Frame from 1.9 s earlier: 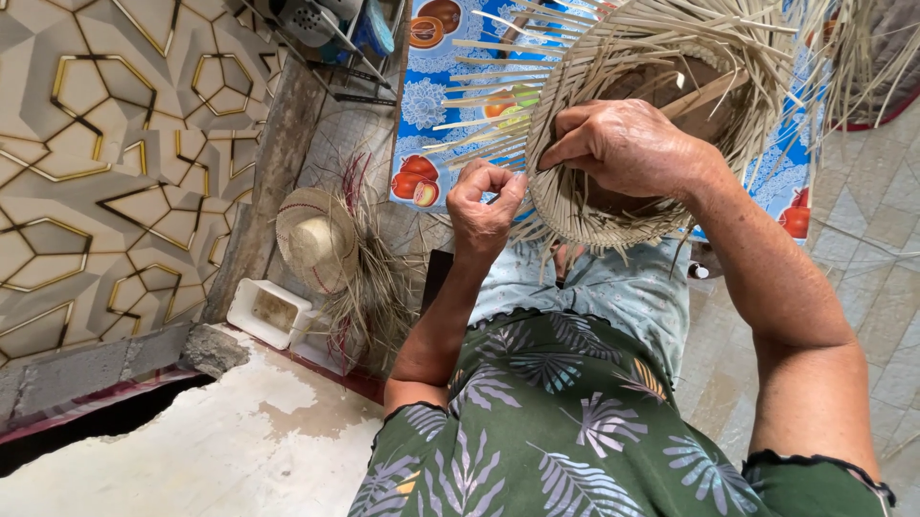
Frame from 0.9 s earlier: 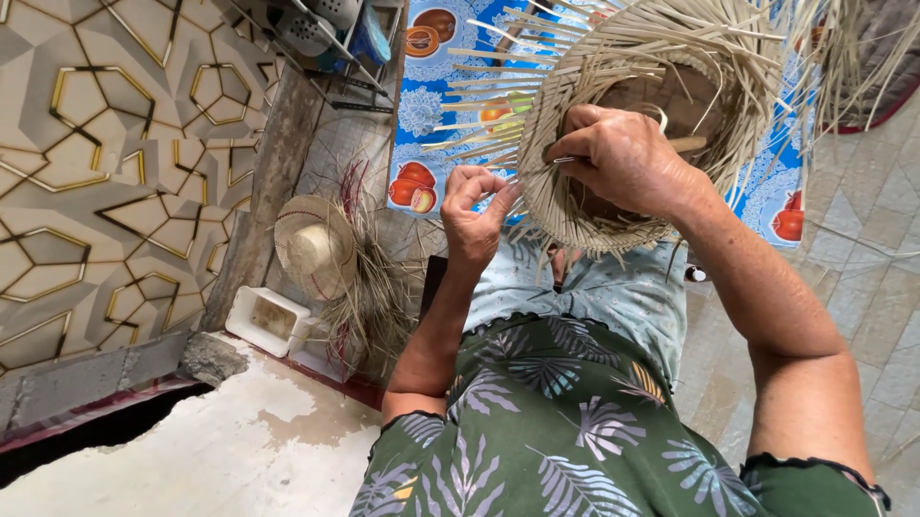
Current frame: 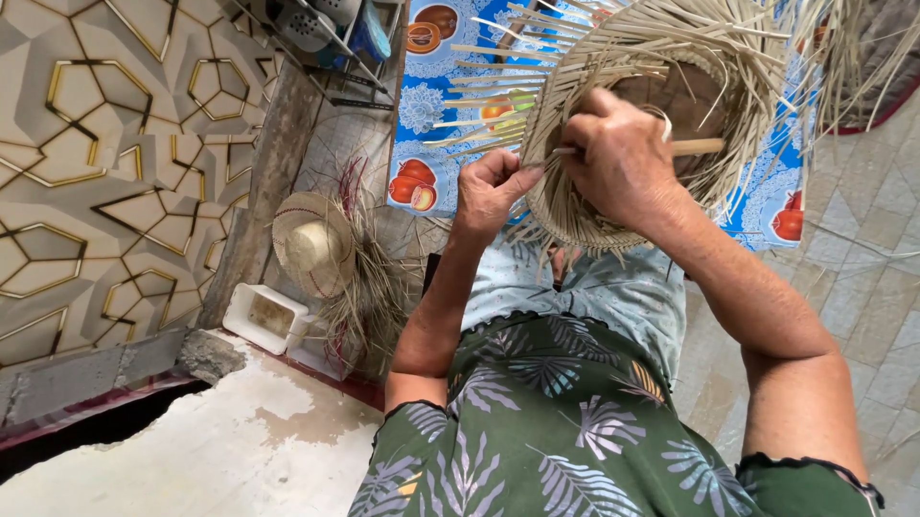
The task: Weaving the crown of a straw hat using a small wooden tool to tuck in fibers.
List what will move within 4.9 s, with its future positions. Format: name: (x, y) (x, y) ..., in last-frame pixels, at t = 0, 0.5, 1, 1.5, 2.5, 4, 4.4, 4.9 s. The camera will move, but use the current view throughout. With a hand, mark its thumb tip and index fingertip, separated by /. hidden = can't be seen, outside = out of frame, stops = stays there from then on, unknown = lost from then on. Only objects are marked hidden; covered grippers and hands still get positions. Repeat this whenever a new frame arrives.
small wooden-handled weaving tool: (681, 146) (710, 134) (734, 152) (692, 182) (656, 186) (676, 108) stops
left hand: (539, 170)/(521, 181) (526, 190)/(522, 185) (526, 187)/(517, 194) (524, 181)/(523, 182) (541, 189)/(527, 174) (523, 188)/(515, 164) (524, 199)/(526, 190) (527, 183)/(517, 195)
right hand: (567, 151)/(572, 149) (595, 123)/(593, 118) (595, 118)/(619, 118) (570, 170)/(566, 172) (526, 190)/(526, 189) (548, 164)/(550, 169) (547, 167)/(549, 168) (554, 170)/(547, 168)

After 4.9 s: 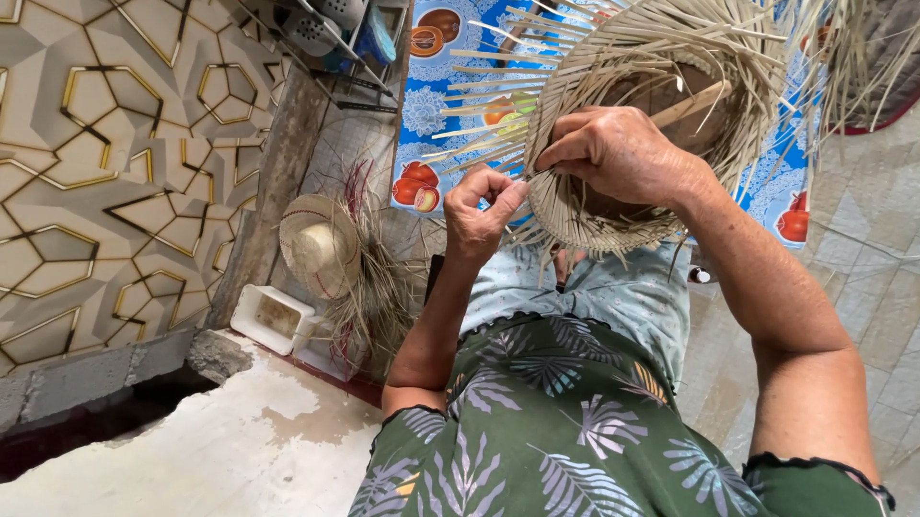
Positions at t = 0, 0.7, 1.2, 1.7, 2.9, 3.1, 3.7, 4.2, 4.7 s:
small wooden-handled weaving tool: (678, 111) (684, 107) (688, 109) (686, 140) (663, 152) (664, 153) (737, 141) (708, 161) (691, 131)
left hand: (526, 185)/(516, 197) (527, 180)/(518, 194) (531, 175)/(525, 186) (515, 185)/(508, 190) (525, 157)/(526, 182) (538, 175)/(523, 186) (511, 177)/(524, 174) (527, 185)/(529, 179) (526, 181)/(527, 172)
right hand: (554, 172)/(546, 170) (558, 170)/(546, 167) (560, 166)/(543, 166) (565, 175)/(551, 160) (548, 178)/(550, 169) (553, 175)/(557, 168) (566, 132)/(617, 99) (578, 170)/(565, 170) (566, 150)/(547, 166)

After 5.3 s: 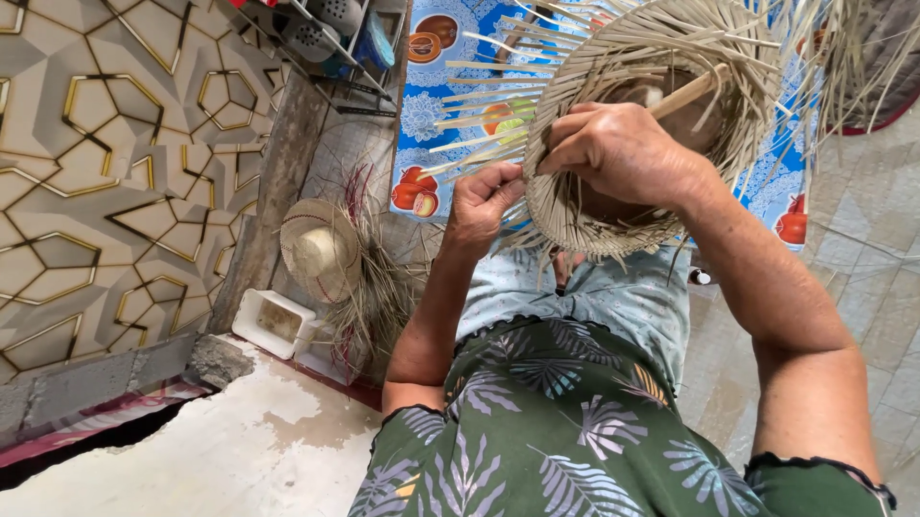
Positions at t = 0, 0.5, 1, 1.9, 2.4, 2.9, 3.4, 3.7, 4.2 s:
small wooden-handled weaving tool: (671, 102) (673, 102) (673, 107) (676, 107) (678, 105) (684, 105) (705, 122) (696, 128) (687, 141)
left hand: (526, 185)/(530, 180) (528, 188)/(526, 170) (530, 190)/(526, 166) (535, 183)/(525, 187) (523, 183)/(515, 193) (520, 181)/(514, 194) (522, 177)/(515, 182) (511, 185)/(507, 189) (517, 184)/(506, 191)
right hand: (551, 165)/(551, 177) (552, 168)/(546, 168) (555, 168)/(550, 165) (552, 168)/(547, 167) (559, 165)/(543, 166) (570, 158)/(539, 166) (555, 169)/(542, 161) (564, 165)/(544, 158) (563, 167)/(556, 153)

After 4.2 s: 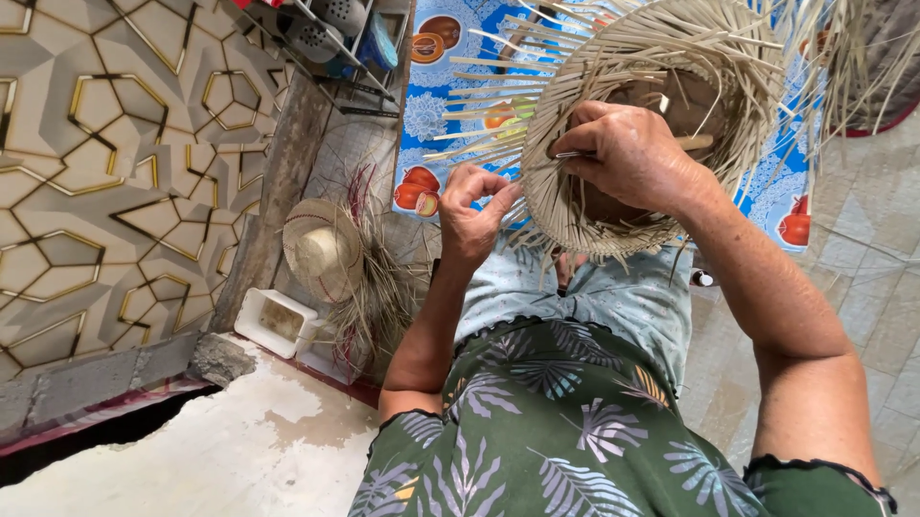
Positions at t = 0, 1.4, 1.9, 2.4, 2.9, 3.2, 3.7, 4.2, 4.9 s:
small wooden-handled weaving tool: (689, 142) (722, 129) (723, 159) (689, 170) (681, 175) (667, 164) (693, 135) (694, 118) (676, 113)
left hand: (519, 185)/(508, 192) (520, 184)/(525, 174) (520, 181)/(523, 167) (526, 180)/(528, 178) (540, 186)/(527, 174) (533, 177)/(527, 173) (519, 176)/(524, 170) (518, 175)/(523, 169) (507, 192)/(512, 167)
right hand: (565, 169)/(558, 155) (605, 109)/(612, 104) (572, 152)/(588, 150) (562, 169)/(559, 168) (549, 171)/(545, 177) (534, 175)/(524, 176) (558, 164)/(553, 166) (563, 158)/(562, 171) (548, 165)/(550, 166)

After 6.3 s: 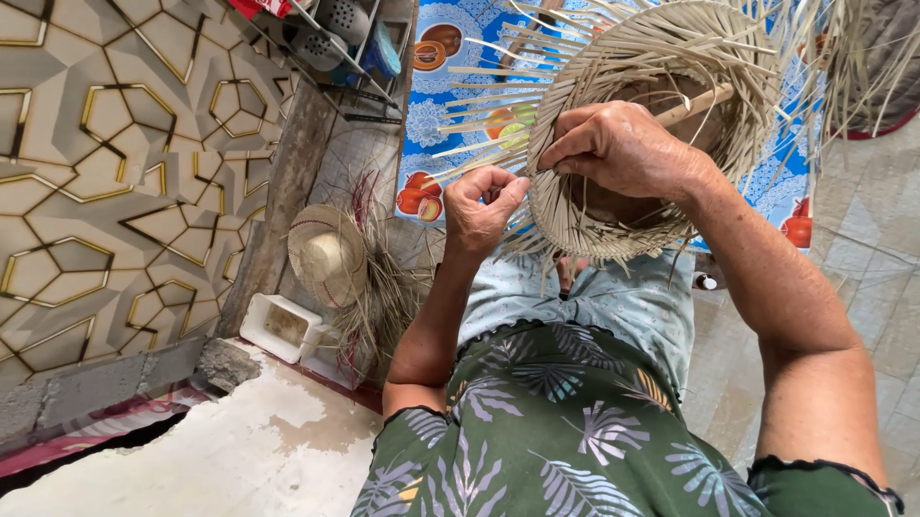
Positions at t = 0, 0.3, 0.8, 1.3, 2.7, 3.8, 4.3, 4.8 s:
unfinished straw hat on a wooden mold: (655, 129) (656, 129) (655, 131) (650, 129) (647, 131) (647, 133) (644, 125) (616, 143)
small wooden-handled weaving tool: (680, 111) (681, 111) (686, 113) (689, 134) (703, 139) (746, 135) (658, 178) hidden
left hand: (528, 183)/(522, 194) (525, 183)/(521, 194) (529, 178)/(525, 189) (521, 181)/(515, 181) (517, 160)/(521, 158) (521, 181)/(515, 191) (517, 155)/(524, 131) (540, 130)/(540, 106)
right hand: (556, 171)/(548, 165) (557, 169)/(549, 166) (559, 170)/(547, 166) (561, 174)/(548, 162) (581, 134)/(584, 125) (621, 98)/(627, 102) (631, 189)/(647, 197) (619, 161)/(623, 190)

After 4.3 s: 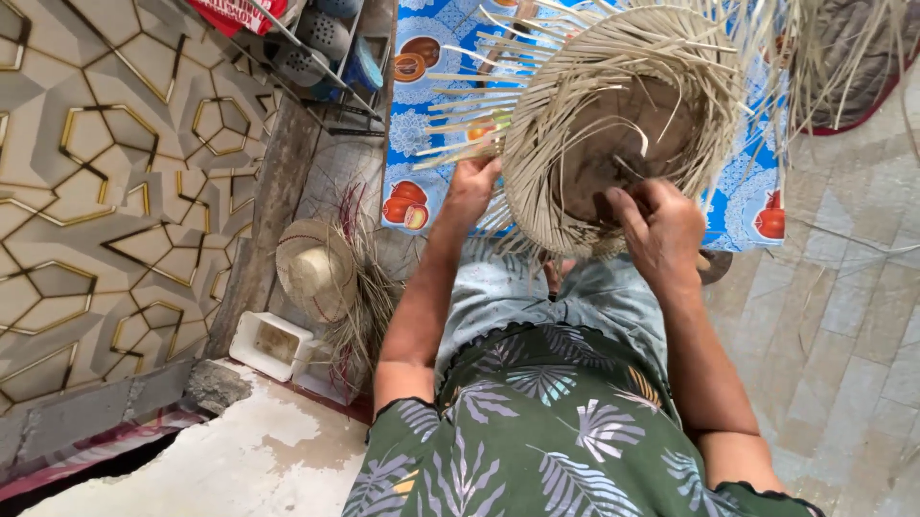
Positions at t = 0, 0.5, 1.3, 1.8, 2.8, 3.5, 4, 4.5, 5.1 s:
unfinished straw hat on a wooden mold: (625, 132) (600, 150) (629, 135) (630, 130) (630, 171) (630, 171) (630, 171) (630, 156) (631, 155)
small wooden-handled weaving tool: (640, 182) hidden hidden (716, 177) (590, 373) (710, 455) (703, 377) (685, 275) (681, 255)
left hand: (506, 161)/(512, 139) (527, 138)/(528, 115) (514, 149)/(519, 134) (518, 281)/(523, 286) (522, 271)/(525, 270) (518, 272)/(521, 271) (521, 263)/(524, 258) (540, 248)/(532, 230) (536, 244)/(535, 239)
right hand: (614, 193)/(630, 200) (603, 167)/(607, 194) (639, 151)/(651, 179) (632, 136)/(653, 165) (582, 312)/(577, 339) outside (727, 401)/(721, 376) (583, 253)/(578, 243) (582, 245)/(573, 240)

